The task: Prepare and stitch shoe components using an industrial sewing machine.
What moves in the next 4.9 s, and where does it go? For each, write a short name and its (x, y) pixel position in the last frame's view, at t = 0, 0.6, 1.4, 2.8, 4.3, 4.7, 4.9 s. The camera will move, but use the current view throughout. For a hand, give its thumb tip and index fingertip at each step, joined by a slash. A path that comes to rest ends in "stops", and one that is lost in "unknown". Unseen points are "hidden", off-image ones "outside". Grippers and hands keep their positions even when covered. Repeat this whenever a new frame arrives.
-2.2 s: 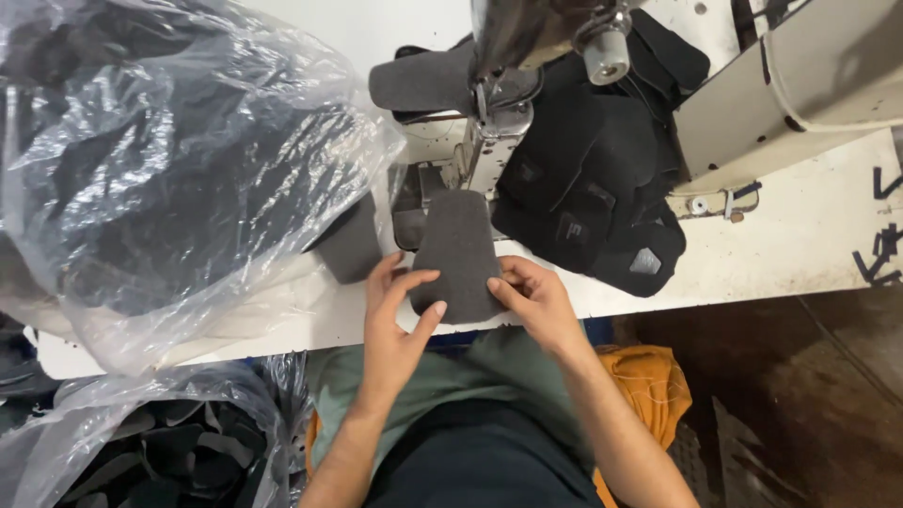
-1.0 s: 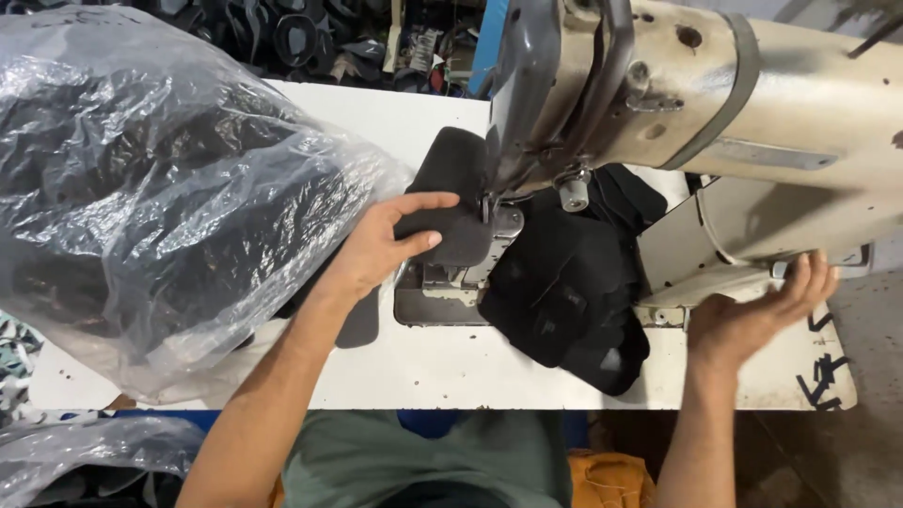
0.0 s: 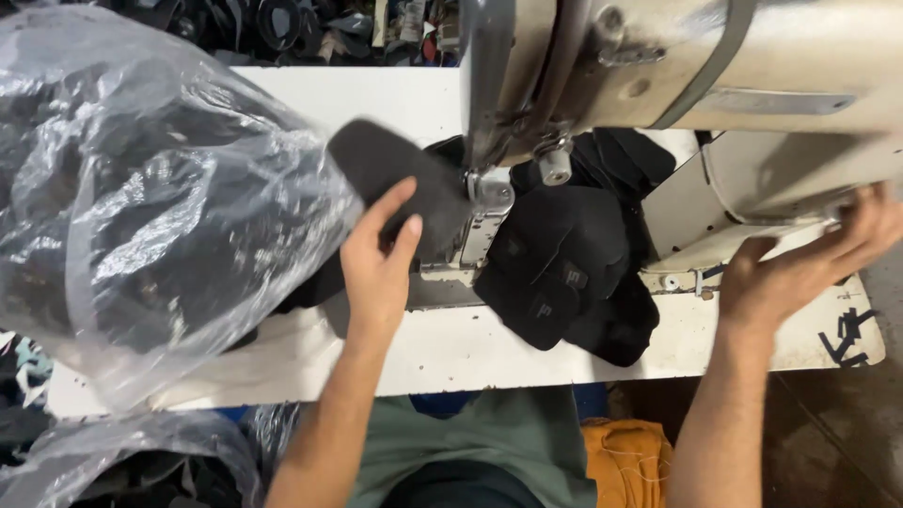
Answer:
grey fabric shoe tongue piece: (402, 183) (412, 217) (400, 201) (419, 194) (428, 178) stops
left hand: (423, 227)/(412, 189) (447, 250)/(437, 213) (453, 246)/(425, 198) (482, 266)/(438, 209) (477, 343)/(469, 310) (473, 348)/(465, 313) (461, 359)/(453, 324)
right hand: (776, 230)/(862, 198) (782, 233)/(847, 197) (780, 235)/(860, 194) (760, 248)/(799, 214) (532, 162)/(541, 154) (569, 258)/(580, 260) (555, 263)/(574, 264)

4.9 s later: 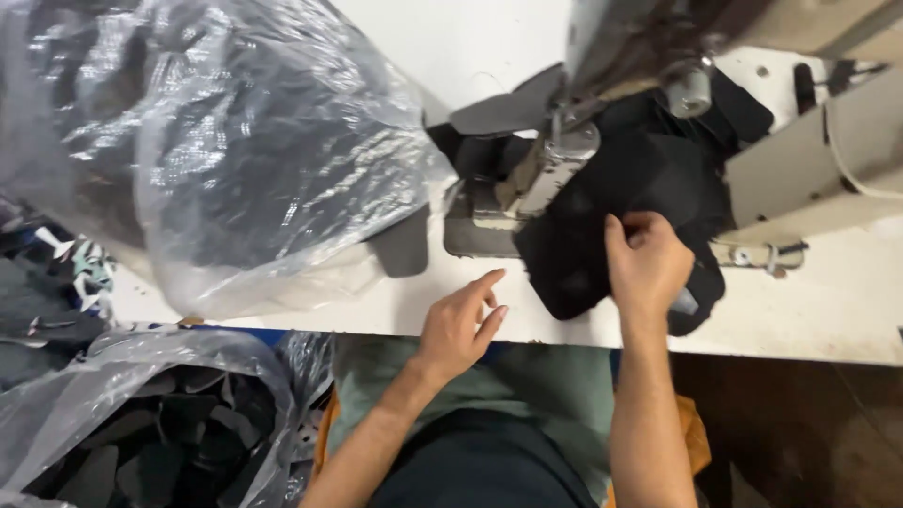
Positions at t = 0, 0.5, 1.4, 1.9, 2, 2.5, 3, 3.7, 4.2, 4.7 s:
grey fabric shoe tongue piece: hidden hidden (483, 260) (482, 261) (483, 261) (489, 265) (507, 130) (514, 109) (514, 96) (488, 82)
black shoe tongue with logo: (610, 190) (571, 252) hidden hidden hidden hidden hidden hidden hidden hidden
left hand: (501, 311)/(496, 274) (409, 205)/(379, 181) (476, 312)/(472, 287) (478, 313)/(472, 289) (478, 313)/(473, 289) (487, 307)/(494, 273) (509, 184)/(512, 129) (498, 161)/(515, 116) (499, 148)/(516, 96) (500, 134)/(491, 85)
right hand: (614, 217)/(634, 221) (585, 298)/(603, 295) (523, 292)/(512, 272) (517, 286)/(508, 274) (516, 287)/(507, 275) (532, 293)/(519, 273) (557, 168)/(591, 105) (854, 200)/outside outside outside

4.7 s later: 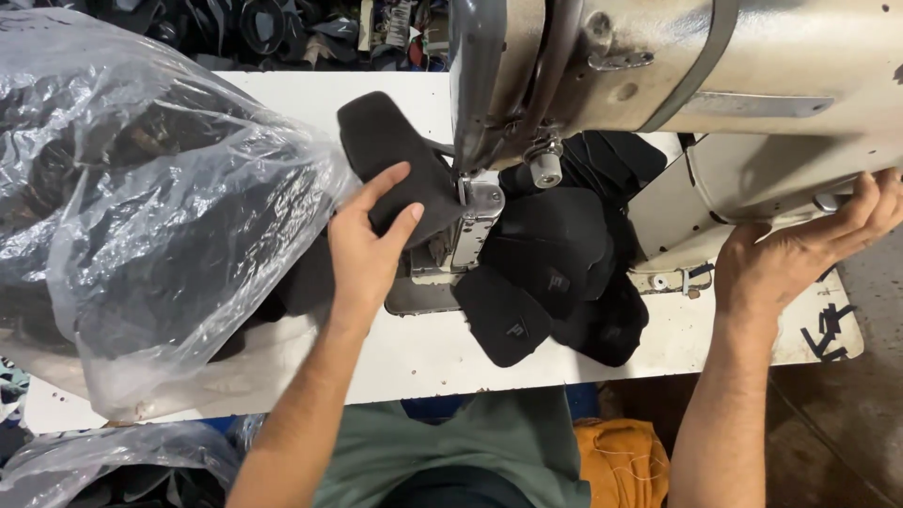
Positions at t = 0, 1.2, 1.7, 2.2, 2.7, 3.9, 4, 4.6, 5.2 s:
grey fabric shoe tongue piece: (399, 167) (390, 206) (393, 211) (390, 184) (387, 183) (419, 220) (421, 219) (411, 150) (389, 166)
black shoe tongue with logo: (502, 317) (502, 317) (502, 317) (502, 317) (502, 317) (502, 317) (502, 317) (502, 317) (478, 319)
metal sewing machine reverse lever: (835, 202) (816, 216) (832, 192) (830, 193) (833, 192) (835, 202) (839, 207) stops
left hand: (416, 209)/(402, 169) (412, 248)/(408, 203) (424, 248)/(413, 204) (434, 221)/(416, 180) (434, 218)/(411, 174) (497, 300)/(447, 237) (496, 297)/(448, 234) (422, 210)/(399, 157) (434, 340)/(430, 318)
right hand: (766, 201)/(863, 176) (747, 235)/(822, 196) (750, 195)/(850, 176) (759, 202)/(849, 181) (757, 202)/(845, 179) (766, 207)/(852, 183) (765, 206)/(854, 182) (582, 328)/(567, 308) (489, 344)/(509, 289)

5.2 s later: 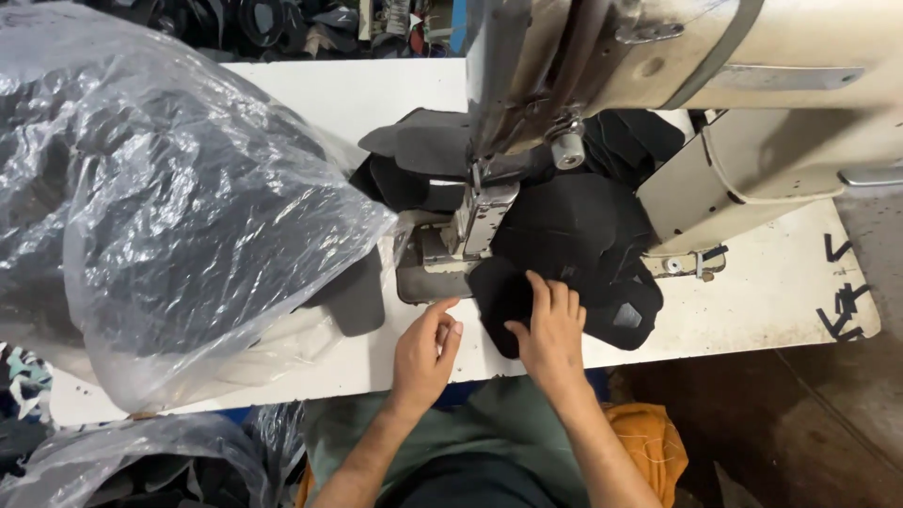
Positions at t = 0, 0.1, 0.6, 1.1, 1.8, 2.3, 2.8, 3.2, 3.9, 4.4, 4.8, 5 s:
grey fabric shoe tongue piece: hidden hidden hidden (446, 298) (457, 298) (456, 298) (448, 188) (448, 177) (441, 150) (407, 193) (414, 202) (411, 190)
black shoe tongue with logo: (504, 302) (499, 304) (474, 328) (488, 300) hidden hidden hidden hidden hidden hidden hidden hidden
metal sewing machine reverse lever: (872, 175) (872, 175) (872, 175) (872, 175) (872, 175) (872, 175) (872, 175) (872, 175) (866, 179) (853, 192) (864, 184) (863, 183)
left hand: (459, 324)/(455, 301) (459, 325)/(454, 302) (335, 278)/(272, 259) (436, 338)/(437, 319) (458, 339)/(456, 318) (454, 343)/(456, 322) (460, 245)/(455, 190) (451, 231)/(457, 197) (437, 203)/(444, 162) (446, 234)/(435, 201) (464, 236)/(447, 201) (466, 222)/(449, 189)
right hand: (512, 328)/(533, 272) (511, 325)/(532, 274) (504, 323)/(519, 295) (496, 324)/(488, 299) (485, 321)/(474, 306) (488, 319)/(473, 302) (494, 211)/(519, 159) (596, 206)/(609, 163) (785, 214)/(876, 165) (787, 208)/(865, 175) (785, 215)/(882, 162) (792, 209)/(882, 162)

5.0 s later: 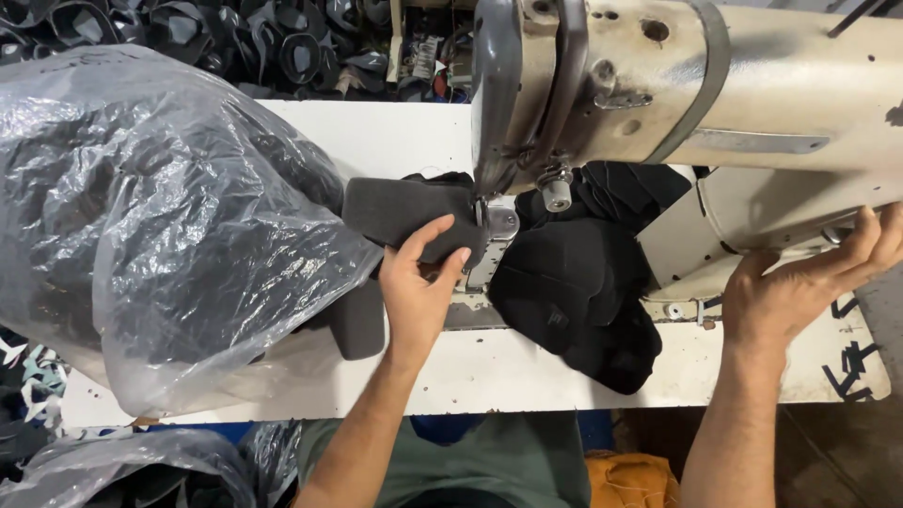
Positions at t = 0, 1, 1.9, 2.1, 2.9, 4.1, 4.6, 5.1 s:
grey fabric shoe tongue piece: (415, 220) (431, 267) (438, 242) (435, 166) (441, 189) stops
grey fabric shoe tongue piece: hidden hidden hidden hidden hidden (380, 305) (450, 325) (448, 319)
black shoe tongue with logo: hidden (537, 294) (537, 294) (537, 294) (527, 340) (481, 337) (468, 330) (457, 325)
metal sewing machine reverse lever: (842, 233) (840, 241) (842, 252) (847, 229) hidden hidden hidden hidden
left hand: (466, 252)/(451, 220) (501, 345)/(455, 269) (479, 294)/(437, 236) (431, 183)/(410, 137) (398, 246)/(389, 211) (360, 316)/(362, 305) (436, 358)/(434, 339) (433, 353)/(431, 330)
right hand: (780, 253)/(859, 214) (775, 268)/(859, 224) (767, 259)/(838, 238) (622, 303)/(632, 274) (515, 373)/(561, 326) (509, 360)/(521, 317) (484, 347)/(472, 332) (476, 344)/(468, 331)

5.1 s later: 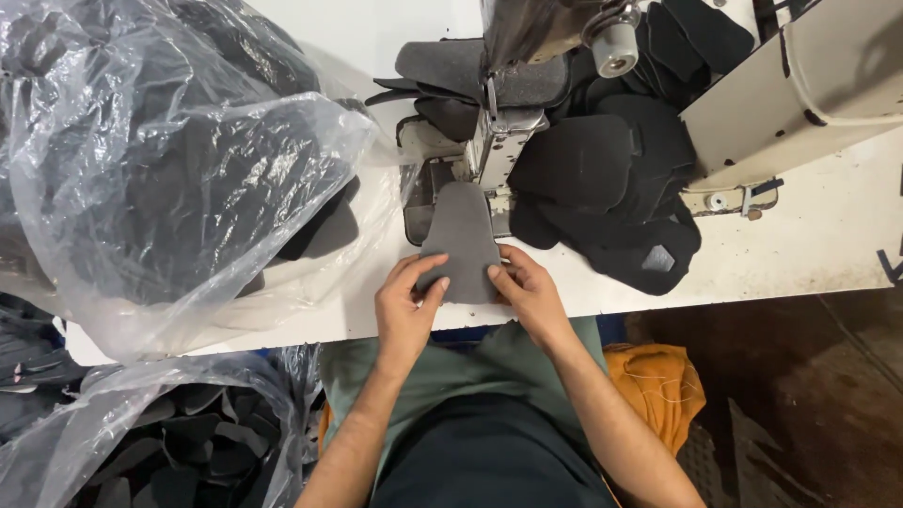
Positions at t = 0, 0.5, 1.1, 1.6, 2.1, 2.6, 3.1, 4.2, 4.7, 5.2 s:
grey fabric shoe tongue piece: (460, 244) (519, 279) (461, 256) (460, 257) (460, 255) (473, 231) (473, 236) (492, 294) (503, 314) (482, 305)
grey fabric shoe tongue piece: hidden hidden hidden hidden (354, 223) (446, 281) (435, 271) (486, 336) (456, 298) (402, 299)
black shoe tongue with logo: (470, 250) (459, 245) hidden hidden hidden hidden hidden (459, 240) (463, 234) (480, 229)
left hand: (445, 282)/(441, 258) (473, 321)/(497, 297) (442, 296)/(401, 249) (371, 249)/(325, 214) (363, 259)/(312, 228) (401, 273)/(414, 263) (417, 276)/(387, 216) (458, 321)/(473, 312) (477, 338)/(482, 336) (414, 351)/(428, 347)
right hand: (491, 270)/(482, 255) (514, 291)/(505, 268) (497, 279)/(486, 264) (493, 279)/(484, 265) (495, 279)/(484, 265) (500, 273)/(487, 261) (495, 279)/(484, 262) (498, 279)/(490, 258) (498, 272)/(489, 255) (497, 269)/(492, 252)

